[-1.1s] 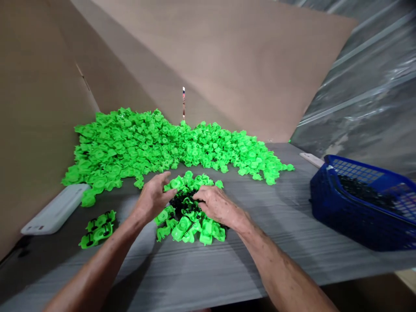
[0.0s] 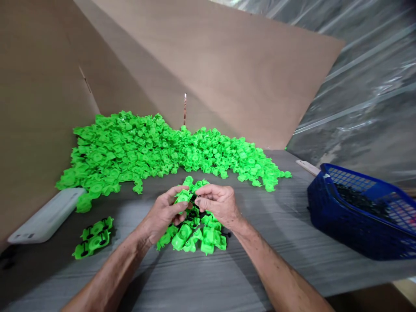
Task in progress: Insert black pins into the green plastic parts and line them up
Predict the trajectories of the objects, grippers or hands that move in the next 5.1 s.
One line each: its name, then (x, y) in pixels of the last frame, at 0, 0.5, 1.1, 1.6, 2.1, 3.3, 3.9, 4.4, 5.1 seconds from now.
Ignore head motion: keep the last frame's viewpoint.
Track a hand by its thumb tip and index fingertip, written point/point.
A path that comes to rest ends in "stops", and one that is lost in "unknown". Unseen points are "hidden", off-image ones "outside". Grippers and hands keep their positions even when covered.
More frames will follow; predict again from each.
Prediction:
green plastic part: (183, 197) (183, 207) (182, 208) (183, 205) (186, 200) (182, 193) (171, 196) (175, 202) (183, 207)
left hand: (194, 201)/(189, 188) (190, 194)/(193, 195) (189, 194)/(190, 194) (190, 190)/(194, 196) (188, 193)/(191, 194) (189, 193)/(187, 189) (177, 182)/(175, 190) (176, 189)/(184, 193) (189, 198)/(192, 200)
right hand: (194, 201)/(194, 197) (189, 204)/(189, 203) (189, 205)/(187, 206) (189, 206)/(186, 204) (191, 207)/(189, 209) (194, 199)/(195, 197) (200, 197)/(193, 196) (201, 199)/(196, 202) (199, 196)/(196, 192)

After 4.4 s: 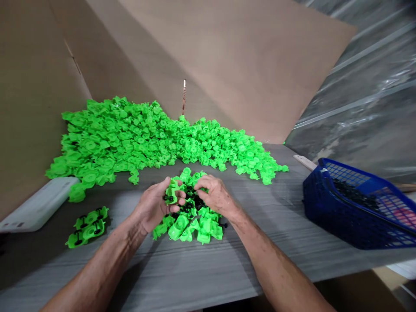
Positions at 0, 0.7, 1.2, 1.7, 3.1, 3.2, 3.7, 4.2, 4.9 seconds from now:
green plastic part: (172, 193) (179, 198) (178, 200) (178, 200) (179, 188) (180, 189) (147, 176) (134, 192) (117, 212)
green plastic part: hidden hidden hidden hidden hidden hidden (159, 212) (159, 212) (165, 201)
small black pin: (197, 191) (195, 187) (185, 190) (186, 192) hidden hidden hidden hidden hidden
left hand: (173, 180)/(182, 184) (186, 189)/(189, 191) (188, 189)/(189, 194) (187, 188)/(188, 193) (185, 186)/(187, 183) (184, 185)/(187, 185) (158, 177)/(157, 173) unknown
right hand: (198, 191)/(193, 193) (196, 187)/(194, 183) (186, 196)/(186, 197) (185, 198)/(186, 201) (189, 195)/(189, 201) (189, 196)/(189, 202) (196, 192)/(192, 192) (193, 205)/(191, 212) (201, 196)/(195, 200)

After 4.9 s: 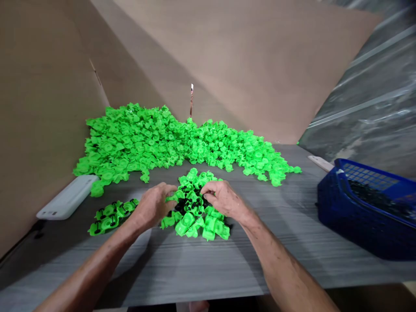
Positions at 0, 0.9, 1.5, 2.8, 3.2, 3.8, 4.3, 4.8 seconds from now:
green plastic part: (173, 198) (189, 191) (186, 193) (186, 185) (186, 184) (186, 187) (181, 183) (172, 182)
small black pin: (202, 196) (196, 187) (193, 188) hidden hidden hidden hidden hidden
left hand: (174, 201)/(178, 191) (194, 191)/(195, 183) (196, 185)/(195, 187) (192, 183)/(192, 180) (192, 183)/(191, 181) (191, 182)/(189, 182) (188, 182)/(181, 177) (181, 181)/(178, 177)
right hand: (207, 194)/(200, 198) (199, 188)/(195, 190) (197, 191)/(192, 194) (191, 193)/(191, 194) (192, 192)/(192, 194) (191, 193)/(190, 199) (192, 191)/(190, 192) (197, 198)/(190, 198)

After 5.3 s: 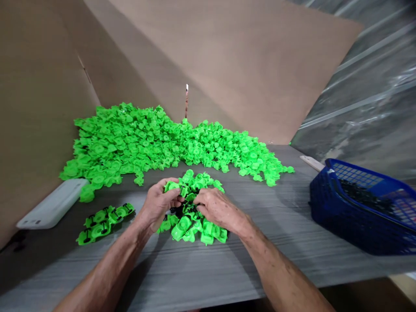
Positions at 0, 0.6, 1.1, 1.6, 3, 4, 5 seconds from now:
green plastic part: (172, 187) (176, 189) (182, 202) (179, 202) hidden (131, 202) (131, 202)
green plastic part: hidden hidden hidden hidden (166, 224) (175, 219) (180, 204)
small black pin: hidden (201, 192) (188, 192) (188, 195) hidden hidden hidden
small black pin: hidden hidden hidden hidden hidden (193, 206) (189, 197)
left hand: (185, 189)/(178, 182) (185, 193)/(182, 183) (190, 201)/(196, 197) (188, 192)/(192, 194) unknown
right hand: (198, 206)/(196, 211) (201, 193)/(203, 192) (192, 197)/(190, 200) (191, 199)/(189, 205) (187, 213)/(183, 216) (197, 203)/(197, 206) (190, 200)/(189, 198)

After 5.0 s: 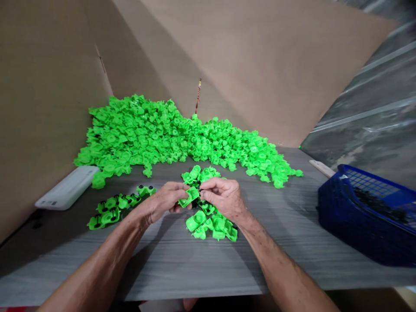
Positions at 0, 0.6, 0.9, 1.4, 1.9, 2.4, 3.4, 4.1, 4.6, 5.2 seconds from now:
green plastic part: (189, 197) (188, 201) (187, 201) (189, 189) (192, 185) (178, 184) (185, 191) (185, 194) stops
small black pin: hidden hidden hidden hidden hidden hidden hidden (202, 188) (194, 193) (193, 194)
left hand: (190, 196)/(193, 197) (191, 198)/(195, 196) (198, 187)/(195, 195) (198, 179)/(193, 191) (197, 180)/(195, 187) (190, 183)/(180, 179) (191, 183)/(186, 182) (191, 183)/(192, 188) (196, 181)/(194, 194) (196, 185)/(194, 190)
right hand: (200, 193)/(199, 192) (198, 197)/(194, 201) (198, 197)/(194, 201) (195, 192)/(194, 194) (196, 191)/(196, 192) (206, 203)/(197, 202) (207, 198)/(201, 201) (205, 189)/(203, 192) (196, 193)/(194, 199) (194, 196)/(194, 200)

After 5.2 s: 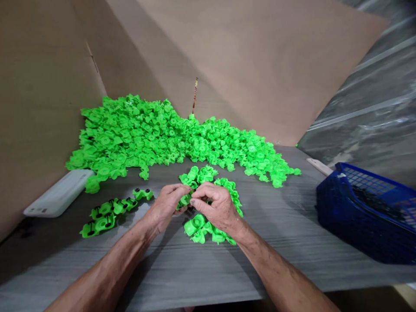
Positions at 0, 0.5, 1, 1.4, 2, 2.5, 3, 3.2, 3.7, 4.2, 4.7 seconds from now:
green plastic part: (184, 200) (190, 193) (190, 192) (192, 190) (153, 192) (126, 193) stops
left hand: (193, 188)/(191, 193) (193, 185)/(193, 194) (192, 186)/(192, 195) (194, 186)/(195, 193) (145, 188)/(147, 193) (182, 189)/(185, 186) (185, 192)/(189, 187) (185, 192)/(189, 188) (184, 186)/(187, 182) (186, 193)/(193, 184) (186, 188)/(189, 179)
right hand: (192, 200)/(192, 203) (193, 197)/(194, 201) (195, 196)/(196, 197) (197, 195)/(198, 198) (190, 207)/(188, 208) (194, 207)/(196, 211) (199, 198)/(200, 203) (200, 196)/(201, 201) (203, 191)/(201, 192) (204, 189)/(204, 191) (205, 183)/(204, 182)

